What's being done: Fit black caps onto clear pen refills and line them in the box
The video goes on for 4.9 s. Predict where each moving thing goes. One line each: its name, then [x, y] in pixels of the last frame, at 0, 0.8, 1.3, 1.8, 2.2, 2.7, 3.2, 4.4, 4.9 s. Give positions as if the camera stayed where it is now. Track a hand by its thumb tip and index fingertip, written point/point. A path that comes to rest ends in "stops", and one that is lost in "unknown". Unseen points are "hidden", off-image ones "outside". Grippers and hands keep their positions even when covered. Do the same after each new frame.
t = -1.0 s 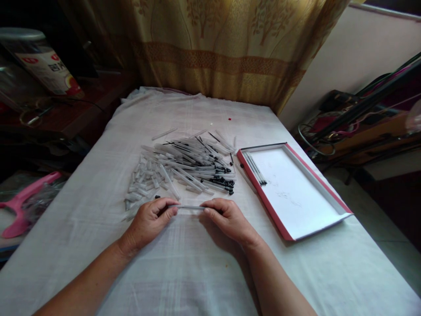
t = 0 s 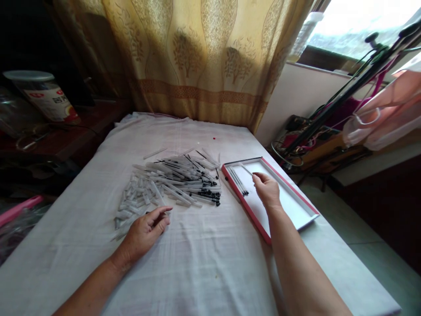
clear pen with black end: [249, 172] [241, 179] stops
clear pen barrel: hidden hidden hidden hidden hidden [186, 198] [187, 199] [175, 212] [172, 209]
left hand: [168, 219]/[171, 209] [168, 220]/[172, 215] [169, 220]/[173, 214] [169, 220]/[173, 214] [169, 220]/[173, 214] [169, 222]/[175, 216] [169, 222]/[175, 217] [165, 218]/[170, 212] [163, 215]/[168, 208]
right hand: [252, 175]/[250, 175] [247, 194]/[246, 184] [245, 195]/[243, 184] [249, 193]/[244, 187] [252, 193]/[246, 186] [193, 205]/[192, 201] [194, 205]/[193, 203] [221, 182]/[221, 181] [227, 190]/[226, 190]

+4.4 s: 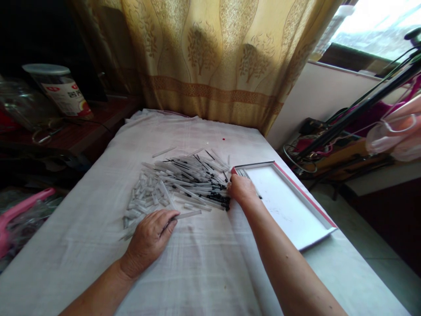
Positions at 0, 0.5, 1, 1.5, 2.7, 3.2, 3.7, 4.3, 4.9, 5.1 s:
clear pen barrel: [184, 215] [182, 212] [181, 209] [182, 210] [189, 215] [190, 217] [192, 217] stops
thin black ink refill: hidden [232, 192] [223, 200] [217, 204] hidden hidden hidden hidden hidden hidden
small black end cap: hidden hidden hidden hidden [226, 211] [226, 210] [209, 215] stops
right hand: [231, 185]/[231, 185] [239, 195]/[238, 194] [241, 197]/[237, 198] [237, 199]/[233, 200] [229, 209]/[232, 209] [228, 210]/[223, 208] [213, 218]/[205, 214] [210, 217]/[205, 222] [210, 219]/[206, 220] [210, 220]/[206, 216]

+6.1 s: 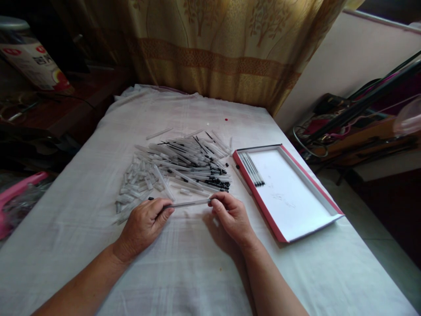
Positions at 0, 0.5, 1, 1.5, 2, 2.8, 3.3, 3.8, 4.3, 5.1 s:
clear pen barrel: [189, 203] [189, 203] [189, 203] [189, 204] [194, 200] [190, 202] [189, 206] [188, 210] [188, 210] [265, 162]
translucent pen cap: hidden hidden hidden hidden hidden [165, 202] [169, 206] [174, 210] [176, 210] [255, 153]
left hand: [173, 209]/[172, 206] [173, 209]/[172, 206] [173, 209]/[173, 202] [174, 210]/[175, 207] [148, 193]/[145, 192] [164, 206]/[165, 201] [169, 211]/[171, 205] [173, 213]/[177, 207] [174, 212]/[177, 208] [174, 207]/[178, 195]
right hand: [212, 202]/[209, 202] [212, 202]/[209, 199] [212, 200]/[210, 203] [211, 201]/[210, 198] [211, 199]/[209, 204] [210, 202]/[207, 203] [212, 204]/[206, 203] [207, 210]/[200, 209] [204, 211]/[198, 213] [266, 167]/[261, 165]

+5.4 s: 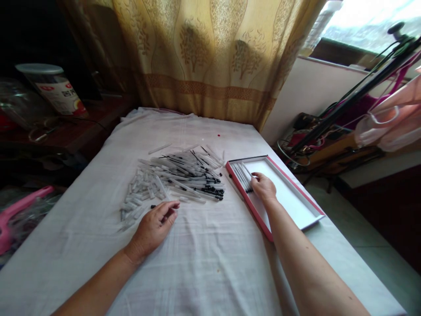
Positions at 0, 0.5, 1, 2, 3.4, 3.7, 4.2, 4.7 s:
clear pen barrel: hidden hidden hidden [187, 202] [178, 206] [178, 206] [180, 203] [181, 204]
thin black ink refill: hidden hidden hidden hidden [207, 163] [221, 179] [217, 193] [216, 196]
right hand: [254, 179]/[250, 175] [252, 179]/[248, 176] [250, 177]/[248, 173] [204, 208]/[199, 208] [214, 169]/[211, 167] [240, 179]/[236, 178] [243, 188]/[240, 188] [239, 189]/[235, 190]

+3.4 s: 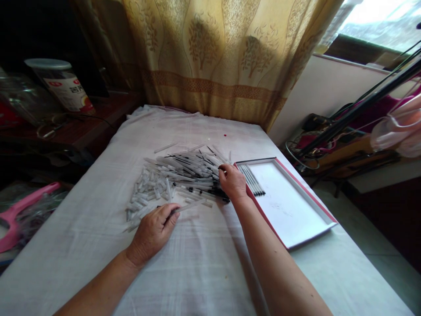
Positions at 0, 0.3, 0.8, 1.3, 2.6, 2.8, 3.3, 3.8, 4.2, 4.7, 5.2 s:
clear pen barrel: [185, 208] [185, 208] [186, 205] [188, 206] [197, 213] [196, 213] [195, 213] [195, 212] [196, 210] [193, 216] [196, 211]
thin black ink refill: [214, 163] [230, 182] [226, 196] [225, 199] hidden hidden hidden hidden hidden hidden hidden
left hand: [177, 214]/[180, 208] [177, 212]/[179, 208] [176, 211]/[178, 207] [177, 212]/[180, 207] [182, 218]/[185, 213] [182, 218]/[185, 214] [182, 218]/[184, 209] [181, 217]/[180, 211] [181, 215]/[180, 213] [181, 217]/[181, 215] [149, 215]/[146, 211]
right hand: [221, 170]/[218, 169] [250, 182]/[246, 180] [253, 192]/[250, 191] [249, 193]/[244, 193] [215, 211]/[211, 214] [216, 212]/[212, 211] [215, 211]/[213, 213] [217, 209]/[216, 210] [218, 208]/[216, 207] [209, 216]/[207, 213] [211, 212]/[208, 210]

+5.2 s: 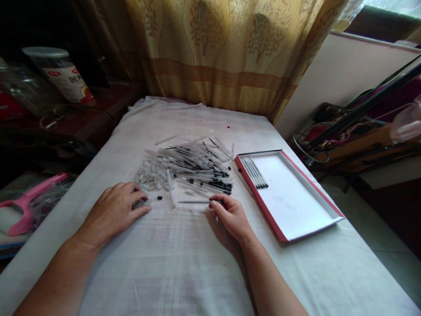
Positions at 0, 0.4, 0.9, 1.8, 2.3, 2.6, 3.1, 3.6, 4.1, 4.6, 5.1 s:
clear pen barrel: [196, 202] [199, 199] [195, 204] [194, 211] [195, 209] [204, 200] [215, 192] [221, 187] [231, 181] [267, 167] [260, 171]
translucent pen cap: hidden [160, 199] [173, 206] [184, 210] [184, 207] [192, 196] [204, 183] [210, 178] [221, 170] [259, 161] [254, 161]
clear pen barrel: [170, 188] [170, 188] [170, 188] [170, 188] [170, 188] [170, 188] [175, 186] [179, 184] [184, 183] [188, 188] [188, 189]
left hand: [149, 205]/[147, 201] [161, 203]/[162, 198] [173, 209]/[174, 205] [183, 212]/[188, 211] [182, 210]/[187, 208] [170, 201]/[172, 189] [191, 192]/[194, 187] [172, 176]/[180, 174] [168, 186]/[175, 182] [170, 189]/[177, 186] [170, 189]/[177, 185]
right hand: [210, 203]/[208, 201] [215, 200]/[213, 199] [213, 203]/[210, 203] [207, 213]/[200, 214] [206, 212]/[199, 213] [215, 207]/[209, 204] [224, 200]/[217, 196] [230, 197]/[222, 194] [241, 195]/[237, 189] [270, 172]/[267, 170] [265, 175]/[260, 172]

